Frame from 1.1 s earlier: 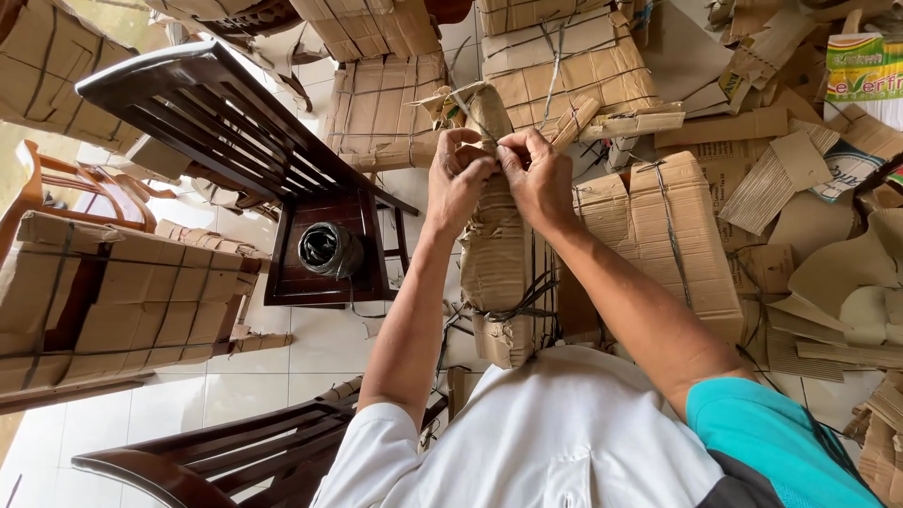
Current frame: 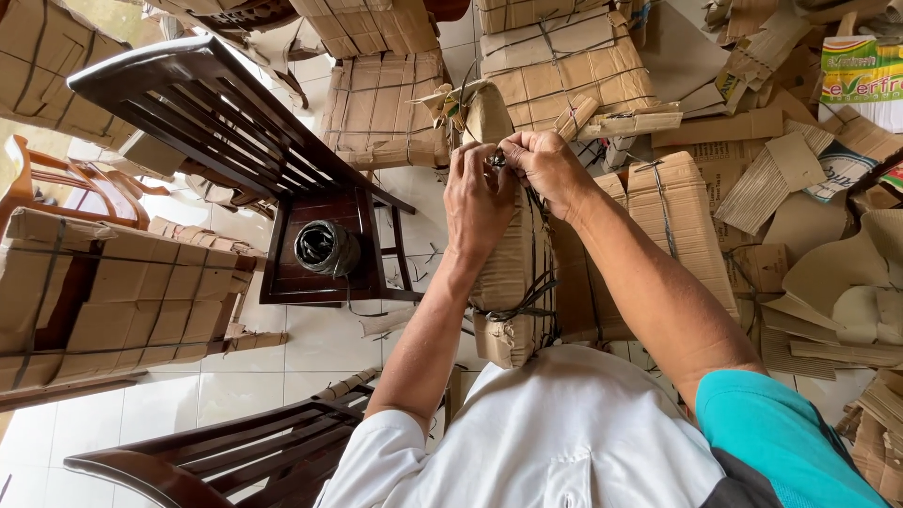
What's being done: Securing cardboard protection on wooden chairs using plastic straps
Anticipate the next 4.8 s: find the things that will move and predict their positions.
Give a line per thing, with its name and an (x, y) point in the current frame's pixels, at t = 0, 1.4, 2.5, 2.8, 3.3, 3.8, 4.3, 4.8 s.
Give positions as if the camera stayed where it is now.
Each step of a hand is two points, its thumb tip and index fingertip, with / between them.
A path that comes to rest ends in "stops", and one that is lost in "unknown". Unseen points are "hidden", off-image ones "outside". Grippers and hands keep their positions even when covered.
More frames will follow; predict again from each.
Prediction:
black plastic strap: (498, 161) (498, 156) (504, 157) (505, 156) (513, 146) (506, 159) (495, 173) (495, 173)
left hand: (503, 169)/(493, 149) (494, 163)/(495, 163) (472, 172)/(466, 149) (479, 167)/(484, 155) (499, 144)/(497, 159) (480, 153)/(480, 174) (537, 260)/(506, 198) (558, 330)/(531, 268)
right hand: (489, 142)/(490, 155) (497, 137)/(496, 145) (553, 108)/(541, 128) (559, 101)/(545, 122) (557, 105)/(545, 115) (551, 92)/(548, 112) (633, 258)/(629, 252) (649, 442)/(640, 446)

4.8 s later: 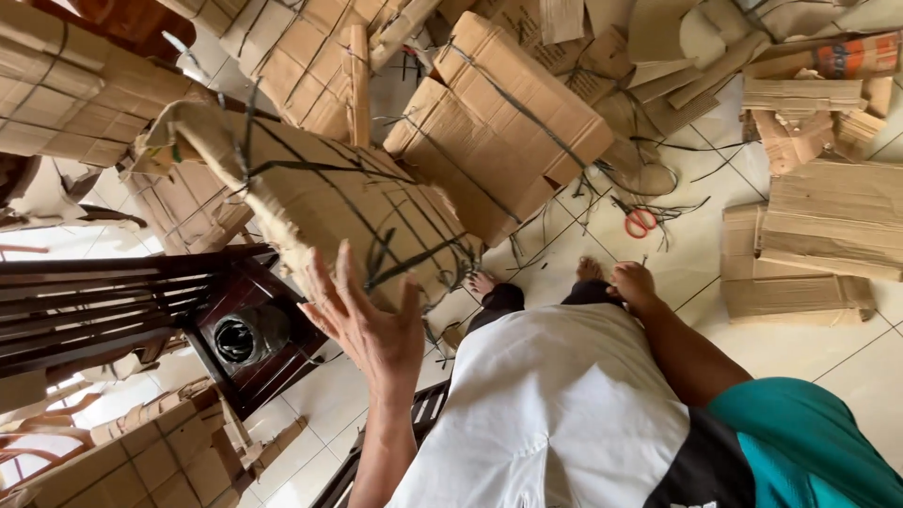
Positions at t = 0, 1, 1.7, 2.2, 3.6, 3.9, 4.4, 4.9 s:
cardboard-wrapped chair: (402, 190) (375, 217) (362, 212) (382, 240) stops
left hand: (413, 275)/(344, 244) (275, 326)/(209, 288) (218, 281)/(158, 271) (576, 352)/(565, 343) (556, 379)/(545, 373) (567, 386)/(567, 378) (634, 387)/(615, 384) (647, 403)/(616, 396)
right hand: (612, 270)/(609, 278) (655, 269)/(651, 271) (654, 274)/(649, 274) (681, 286)/(676, 284) (717, 391)/(710, 379) (721, 358)/(723, 353) (763, 325)/(752, 321) (746, 326)/(742, 333)

